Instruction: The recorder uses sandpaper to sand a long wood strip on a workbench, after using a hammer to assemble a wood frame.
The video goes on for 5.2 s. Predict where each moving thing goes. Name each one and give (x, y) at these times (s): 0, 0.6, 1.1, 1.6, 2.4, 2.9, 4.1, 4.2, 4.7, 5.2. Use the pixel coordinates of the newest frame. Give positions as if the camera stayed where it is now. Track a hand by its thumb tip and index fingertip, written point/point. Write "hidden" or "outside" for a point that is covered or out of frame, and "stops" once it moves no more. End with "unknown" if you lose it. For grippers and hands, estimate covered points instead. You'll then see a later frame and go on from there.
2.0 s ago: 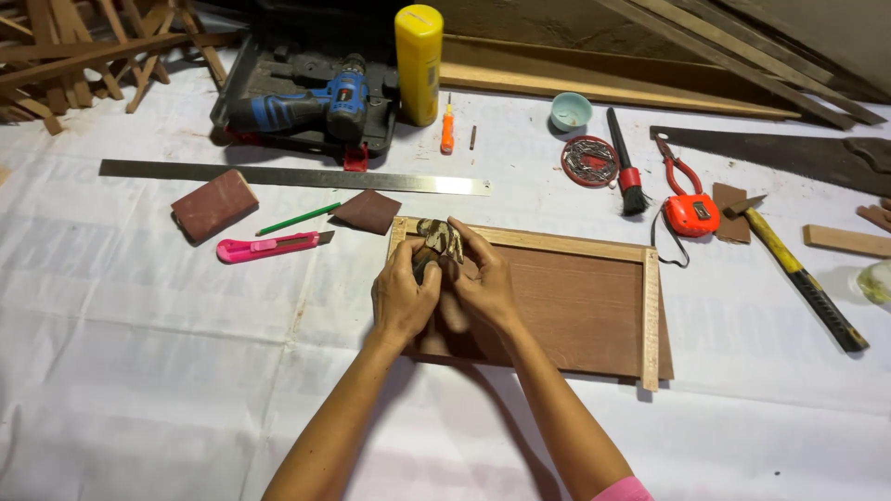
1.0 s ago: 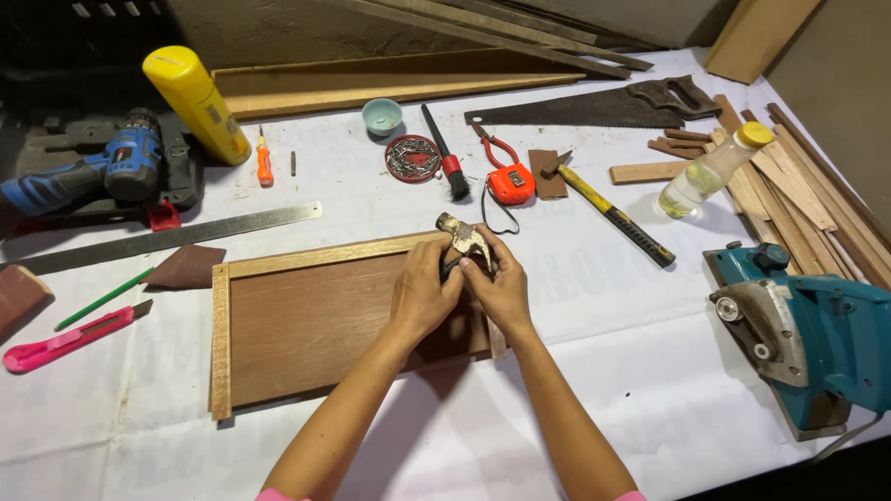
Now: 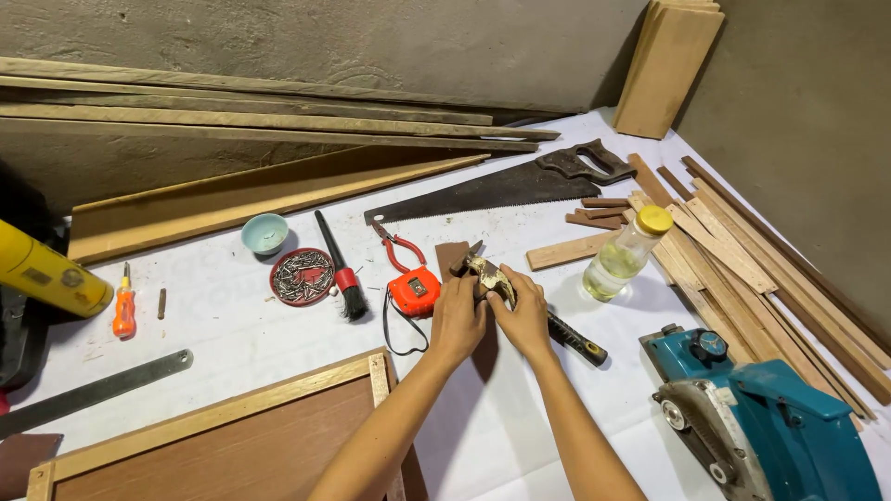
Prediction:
short claw hammer with dark handle: (482, 280) (474, 282) (473, 296) stops
left hand: (482, 303)/(474, 277) (474, 307)/(468, 272) (387, 397)/(376, 367) outside outside outside outside outside (613, 487)/(626, 457) (799, 342)/(819, 312)
right hand: (491, 296)/(502, 266) (482, 303)/(491, 274) (399, 383)/(397, 351) outside/(244, 499) outside outside outside outside (623, 499)/(628, 449) (805, 352)/(824, 313)

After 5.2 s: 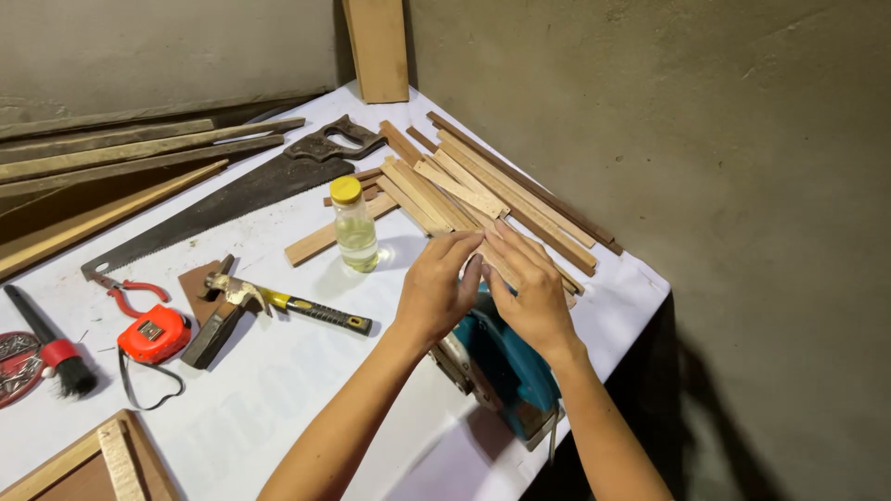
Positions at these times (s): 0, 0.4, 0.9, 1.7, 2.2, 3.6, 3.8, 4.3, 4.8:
long thin wood strip: hidden hidden hidden hidden hidden (489, 213) (492, 211) (502, 208) (488, 190)
left hand: (477, 263)/(480, 234) (522, 203)/(531, 184) (520, 213)/(526, 196) (503, 202)/(506, 201) (481, 240)/(491, 228) (470, 238)/(469, 228) (473, 232)/(476, 224) (482, 207)/(491, 200) (468, 188)/(487, 171)
right hand: (489, 269)/(489, 233) (536, 208)/(541, 183) (537, 221)/(538, 206) (554, 209)/(547, 199) (512, 245)/(518, 226) (501, 252)/(505, 243) (504, 242)/(508, 240) (521, 221)/(517, 221) (507, 214)/(500, 179)

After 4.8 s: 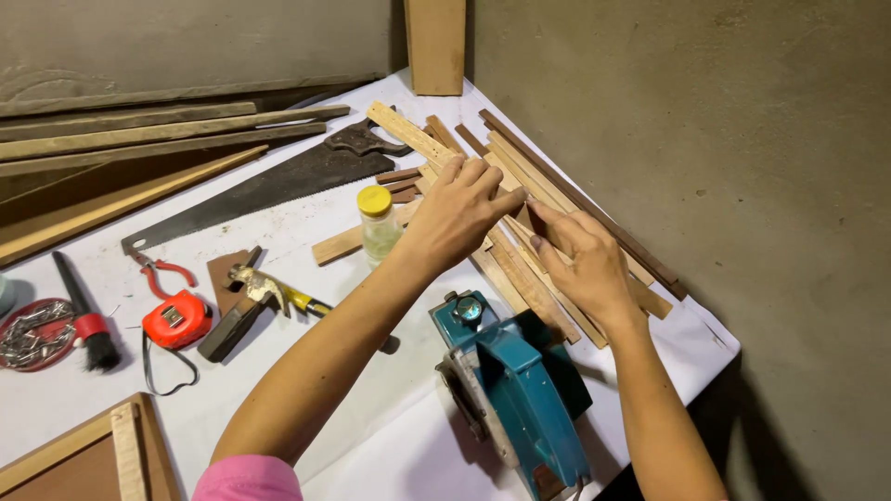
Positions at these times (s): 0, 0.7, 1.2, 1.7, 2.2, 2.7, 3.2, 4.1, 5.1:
long thin wood strip: (518, 212) outside outside outside hidden hidden hidden hidden hidden
left hand: (495, 207)/(519, 189) (290, 394)/(303, 365) outside outside outside outside outside outside outside
right hand: (537, 242)/(533, 201) (353, 402)/(318, 363) outside outside outside outside outside outside outside

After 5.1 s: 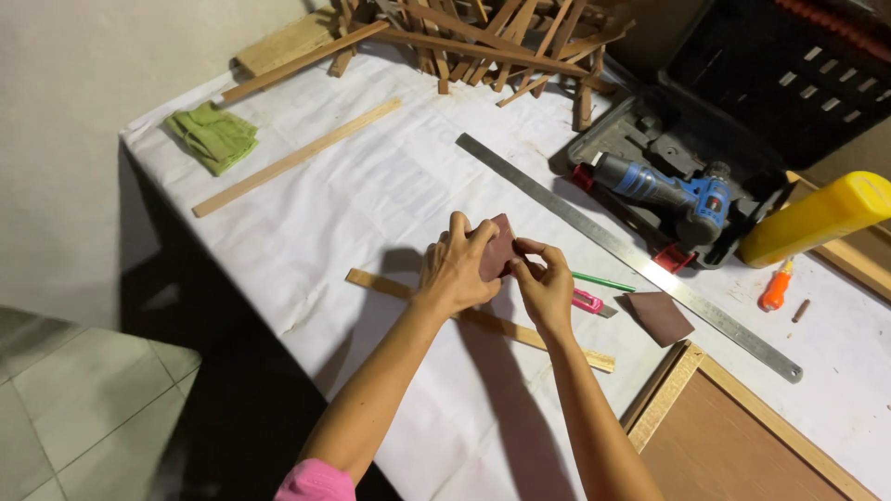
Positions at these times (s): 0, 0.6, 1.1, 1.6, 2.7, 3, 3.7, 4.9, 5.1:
long thin wood strip: (480, 320) (506, 328) (508, 326) stops
folded reddish-brown sandpaper pad: (493, 248) (464, 294) (393, 268) (426, 275) (400, 261) (469, 297) (464, 292) (395, 260) (434, 275)
left hand: (495, 284)/(491, 232) (477, 324)/(471, 296) (401, 289)/(399, 271) (433, 302)/(432, 278) (407, 283)/(406, 272) (477, 321)/(470, 310) (464, 313)/(462, 304) (397, 279)/(398, 271) (440, 300)/(439, 291)
right hand: (516, 258)/(520, 243) (496, 315)/(494, 299) (497, 317)/(491, 301) (504, 318)/(491, 298) (494, 317)/(490, 296) (494, 318)/(497, 306) (494, 316)/(493, 301) stops

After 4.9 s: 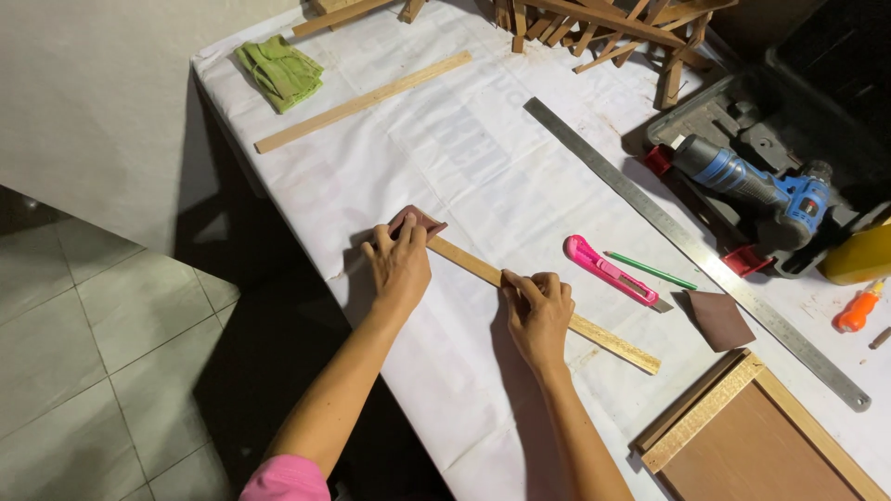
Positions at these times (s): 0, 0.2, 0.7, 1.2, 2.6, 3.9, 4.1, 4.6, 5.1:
folded reddish-brown sandpaper pad: (416, 225) (454, 244) (411, 224) (473, 261) (475, 260) (455, 244) (482, 269) (430, 241) (426, 243)
left hand: (417, 246)/(419, 237) (458, 270)/(458, 262) (414, 246)/(417, 231) (479, 290)/(486, 268) (482, 287)/(486, 266) (464, 269)/(466, 252) (487, 291)/(489, 277) (437, 266)/(440, 249) (430, 272)/(432, 252)

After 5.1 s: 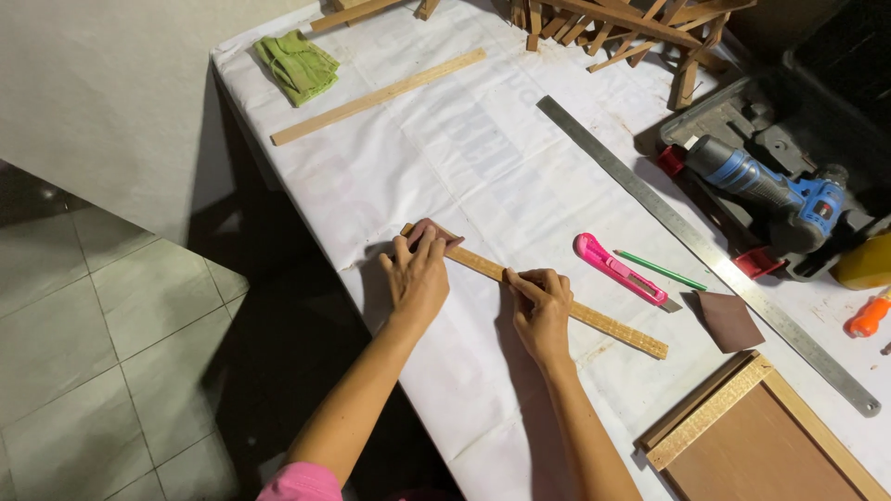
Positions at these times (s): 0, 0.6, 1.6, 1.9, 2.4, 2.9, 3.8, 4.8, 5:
folded reddish-brown sandpaper pad: (433, 235) (461, 246) (429, 230) (475, 257) (439, 231) (427, 224) (466, 241) (438, 232) (422, 226)
left hand: (435, 264)/(439, 244) (462, 275)/(465, 258) (434, 254)/(437, 242) (480, 281)/(482, 270) (447, 255)/(448, 247) (431, 247)/(435, 234) (471, 266)/(473, 256) (445, 261)/(447, 238) (426, 247)/(429, 232)

